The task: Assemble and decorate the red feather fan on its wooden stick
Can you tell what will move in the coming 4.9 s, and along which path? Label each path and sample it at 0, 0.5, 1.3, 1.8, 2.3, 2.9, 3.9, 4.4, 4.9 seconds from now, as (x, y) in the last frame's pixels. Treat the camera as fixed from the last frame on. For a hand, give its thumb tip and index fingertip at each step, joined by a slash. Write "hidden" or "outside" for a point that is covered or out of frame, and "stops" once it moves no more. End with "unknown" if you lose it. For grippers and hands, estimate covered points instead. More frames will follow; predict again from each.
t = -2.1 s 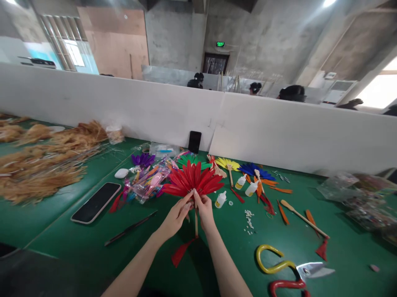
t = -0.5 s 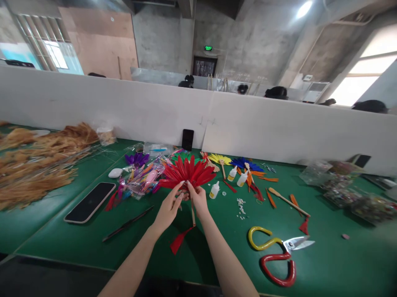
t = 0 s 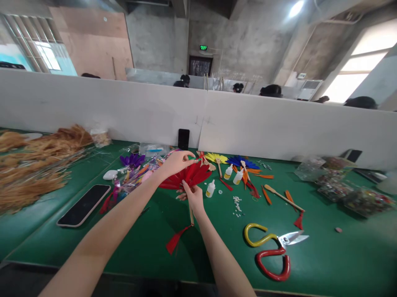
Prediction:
single red feather: hidden hidden hidden hidden hidden (181, 157) (181, 158) (149, 170) (152, 167)
left hand: (195, 161)/(195, 159) (196, 160)/(194, 163) (197, 161)/(196, 164) (193, 159)/(194, 161) (194, 167)/(186, 170) (187, 162)/(180, 165) (185, 160)/(179, 166) (156, 170)/(155, 176) (159, 167)/(157, 173)
right hand: (184, 182)/(183, 186) (183, 182)/(182, 187) (182, 182)/(182, 188) (183, 181)/(181, 186) (181, 183)/(181, 189) (188, 180)/(178, 192) stops

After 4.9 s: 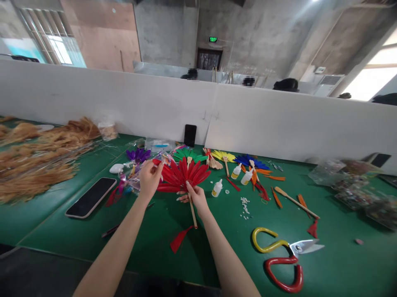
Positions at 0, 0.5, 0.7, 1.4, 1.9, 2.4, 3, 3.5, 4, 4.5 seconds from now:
single red feather: (157, 163) (186, 154) (187, 157) hidden hidden hidden hidden hidden hidden hidden
left hand: (165, 163)/(162, 169) (191, 157)/(182, 161) (192, 160)/(184, 165) (189, 156)/(187, 157) (192, 156)/(188, 157) (189, 150)/(187, 151) (183, 155)/(178, 158) (184, 155)/(181, 157) (184, 155)/(181, 157) (181, 155)/(178, 158)

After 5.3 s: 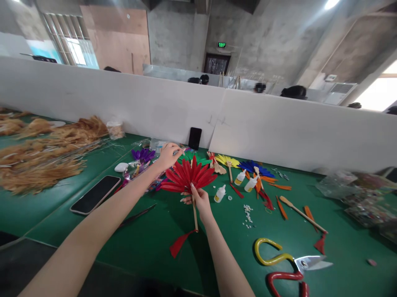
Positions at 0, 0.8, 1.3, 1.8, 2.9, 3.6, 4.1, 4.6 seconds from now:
left hand: (184, 151)/(183, 154) (198, 162)/(193, 163) (195, 160)/(191, 161) (196, 164)/(191, 164) (196, 163)/(189, 166) (196, 163)/(191, 163) (196, 161)/(192, 162) (187, 152)/(185, 154)

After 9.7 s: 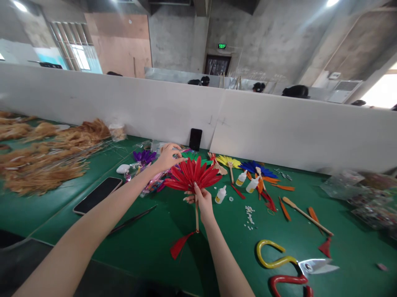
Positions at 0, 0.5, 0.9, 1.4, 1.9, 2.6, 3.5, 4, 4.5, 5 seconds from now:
left hand: (186, 159)/(181, 161) (182, 159)/(181, 161) (181, 160)/(178, 162) (179, 160)/(177, 161) (179, 164)/(177, 166) (181, 162)/(177, 165) (184, 158)/(181, 160) (187, 157)/(184, 160) (186, 155)/(184, 158) (189, 166)/(184, 169)

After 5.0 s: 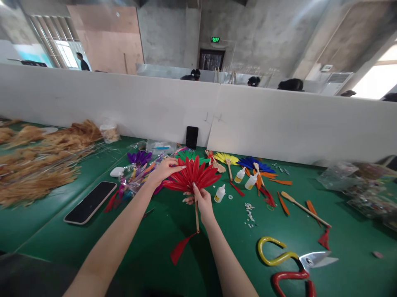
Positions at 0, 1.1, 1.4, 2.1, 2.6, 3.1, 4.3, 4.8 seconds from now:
red feather fan with wooden stick and tassel: (193, 179) (195, 178) (195, 178) (195, 176) (198, 172) (188, 169) (181, 168) (183, 169)
left hand: (186, 167)/(181, 169) (188, 167)/(183, 170) (188, 167)/(184, 169) (173, 186)/(170, 177) (198, 188)/(189, 175) (197, 182)/(198, 178) (183, 180)/(186, 181) (185, 183)/(188, 184)
right hand: (194, 184)/(191, 191) (196, 183)/(192, 189) (196, 183)/(193, 190) (195, 182)/(193, 185) (189, 190)/(196, 174) (190, 196)/(192, 175) (220, 179)/(215, 178) (209, 153)/(206, 156)

